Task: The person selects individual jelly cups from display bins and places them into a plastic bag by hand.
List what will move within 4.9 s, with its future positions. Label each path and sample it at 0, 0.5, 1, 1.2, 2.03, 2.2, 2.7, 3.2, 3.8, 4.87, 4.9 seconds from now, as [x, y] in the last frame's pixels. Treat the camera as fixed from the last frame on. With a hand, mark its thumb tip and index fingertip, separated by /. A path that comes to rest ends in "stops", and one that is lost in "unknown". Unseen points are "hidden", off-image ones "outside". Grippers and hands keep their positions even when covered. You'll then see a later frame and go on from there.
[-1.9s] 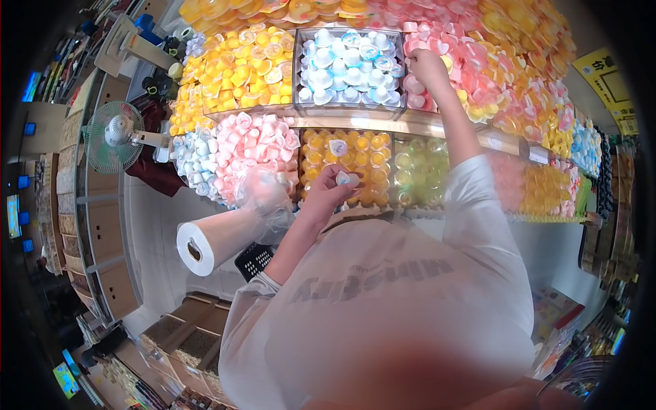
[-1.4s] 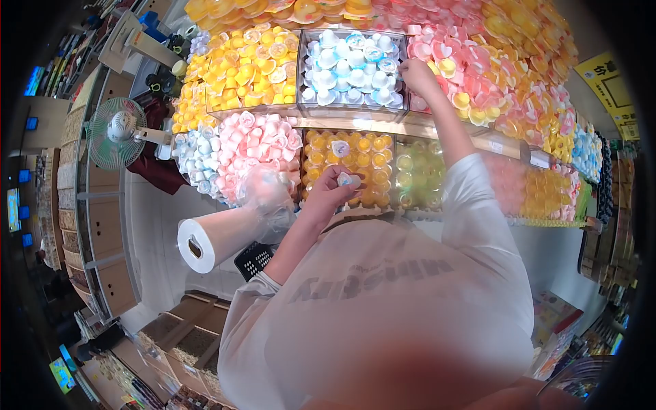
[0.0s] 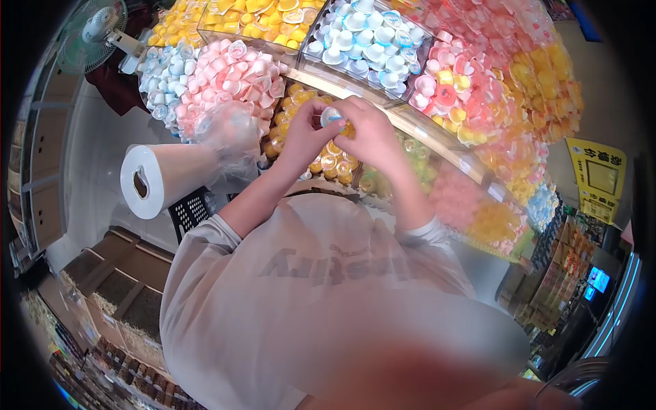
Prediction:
clear plastic bag: [228, 140] [228, 140] [228, 140] [228, 140] [228, 140] [229, 141] [234, 134] [243, 122] [236, 128] [281, 188] [280, 193]
blue and white jelly cup: [331, 118] [386, 24] [376, 27] [376, 27] hidden hidden hidden hidden hidden hidden hidden
left hand: [340, 123]/[330, 108] [331, 127]/[325, 109] [331, 128]/[329, 112] [332, 130]/[330, 114] [249, 184]/[242, 188] [231, 188]/[223, 196] [234, 170]/[232, 172] [237, 159]/[241, 162] [245, 156]/[248, 157] [226, 215]/[234, 219] [210, 215]/[224, 216]
right hand: [342, 133]/[338, 104] [380, 31]/[389, 16] [371, 35]/[379, 23] [373, 34]/[381, 19] [234, 182]/[229, 180] [245, 163]/[237, 158] [225, 138]/[226, 133] [220, 119]/[221, 112] [225, 145]/[221, 132] [257, 188]/[234, 168] [254, 196]/[233, 180]

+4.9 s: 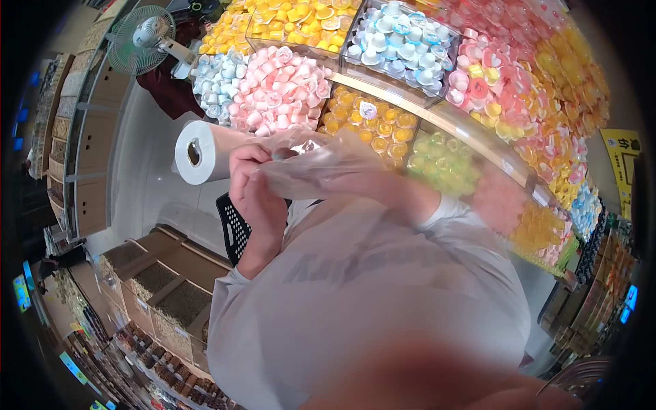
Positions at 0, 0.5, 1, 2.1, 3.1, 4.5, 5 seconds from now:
clear plastic bag: [323, 166] [301, 193] [311, 188] [345, 224] [345, 206] [364, 147] [365, 152]
blue and white jelly cup: hidden hidden hidden [319, 128] hidden [413, 9] [414, 10]
left hand: [255, 170]/[269, 175] [232, 169]/[248, 182] [230, 167]/[245, 185] [304, 145]/[332, 131] [300, 115]/[335, 117] [309, 101]/[340, 108] [312, 103]/[343, 111]
right hand: [298, 165]/[280, 150] [326, 216]/[304, 195] [344, 219]/[323, 183] [315, 176]/[318, 141] [330, 161]/[320, 125] [406, 10]/[408, 11] [407, 10]/[412, 14]

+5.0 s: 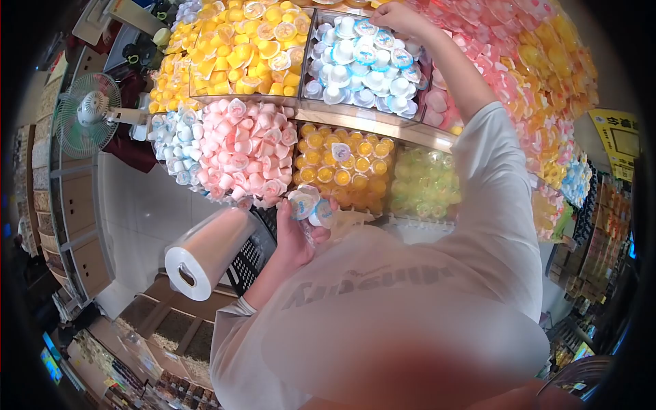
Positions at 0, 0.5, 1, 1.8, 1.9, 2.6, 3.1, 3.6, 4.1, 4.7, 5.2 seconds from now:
clear plastic bag: [346, 234] [348, 234] [348, 235] [348, 238] [349, 239] [351, 241] [360, 239] [376, 252] [364, 243] stops
blue and white jelly cup: [374, 19] [374, 20] [367, 40] [360, 34] [347, 24] [346, 27] hidden hidden hidden hidden hidden
blue and white jelly cup: [306, 194] [308, 195] [307, 197] [309, 201] [309, 201] [312, 205] [325, 193] [349, 197] [419, 40] [398, 30] [400, 30]
blue and white jelly cup: [298, 205] [299, 206] [298, 207] [299, 210] [300, 211] [301, 213] [310, 199] [330, 201] [325, 196] stops
blue and white jelly cup: [321, 212] [321, 213] [321, 214] [322, 217] [322, 217] [323, 219] [329, 208] [346, 211] [335, 211] stops
left hand: [281, 198]/[316, 192] [282, 198]/[318, 193] [282, 200]/[315, 192] [282, 204]/[318, 197] [283, 205]/[318, 198] [285, 206]/[319, 199] [295, 188]/[325, 188] [311, 184]/[345, 196] [313, 189]/[334, 189] [318, 189]/[334, 189] unknown
right hand: [366, 23]/[372, 25] [366, 22]/[373, 23] [368, 44]/[365, 29] [359, 43]/[353, 21] [353, 27]/[345, 11] [350, 21]/[344, 17] [357, 90]/[349, 75] [350, 200]/[346, 190] [425, 44]/[422, 43] [404, 28]/[404, 27] [402, 29]/[404, 25]

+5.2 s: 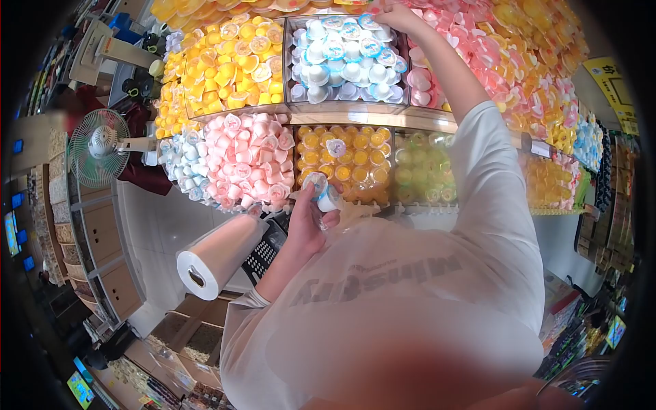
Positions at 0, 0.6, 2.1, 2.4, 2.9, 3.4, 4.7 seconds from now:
clear plastic bag: [357, 228] [358, 230] [358, 263] [356, 255] [345, 244] [343, 235] [350, 236]
blue and white jelly cup: [314, 185] [316, 183] [338, 192] [379, 133] [384, 27] [361, 19] hidden
blue and white jelly cup: [327, 199] [328, 199] [334, 222] [322, 222] [313, 217] [314, 211] [321, 211]
right hand: [370, 18]/[372, 13] [334, 181]/[320, 165] [344, 202]/[336, 192] [378, 138]/[377, 125] [380, 29]/[388, 23] [356, 24]/[365, 12] [385, 5]/outside

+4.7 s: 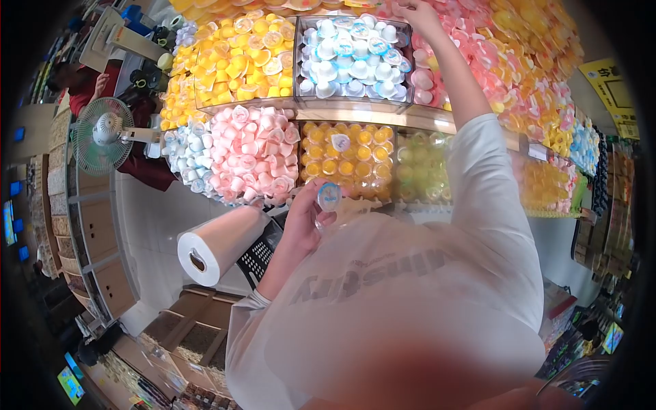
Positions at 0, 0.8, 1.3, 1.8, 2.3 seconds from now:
clear plastic bag: [357, 221] [357, 239] [369, 265] [360, 260] [336, 238]
blue and white jelly cup: [328, 196] [318, 199] [342, 207] [404, 39] hidden
left hand: [317, 187]/[325, 187] [304, 187]/[314, 188] [331, 204]/[329, 190] [329, 226]/[330, 211] [255, 223]/[263, 214]
right hand: [392, 8]/[397, 2] [354, 170]/[344, 158] [341, 219]/[338, 192] [399, 44]/[411, 31] [376, 171]/[371, 163]

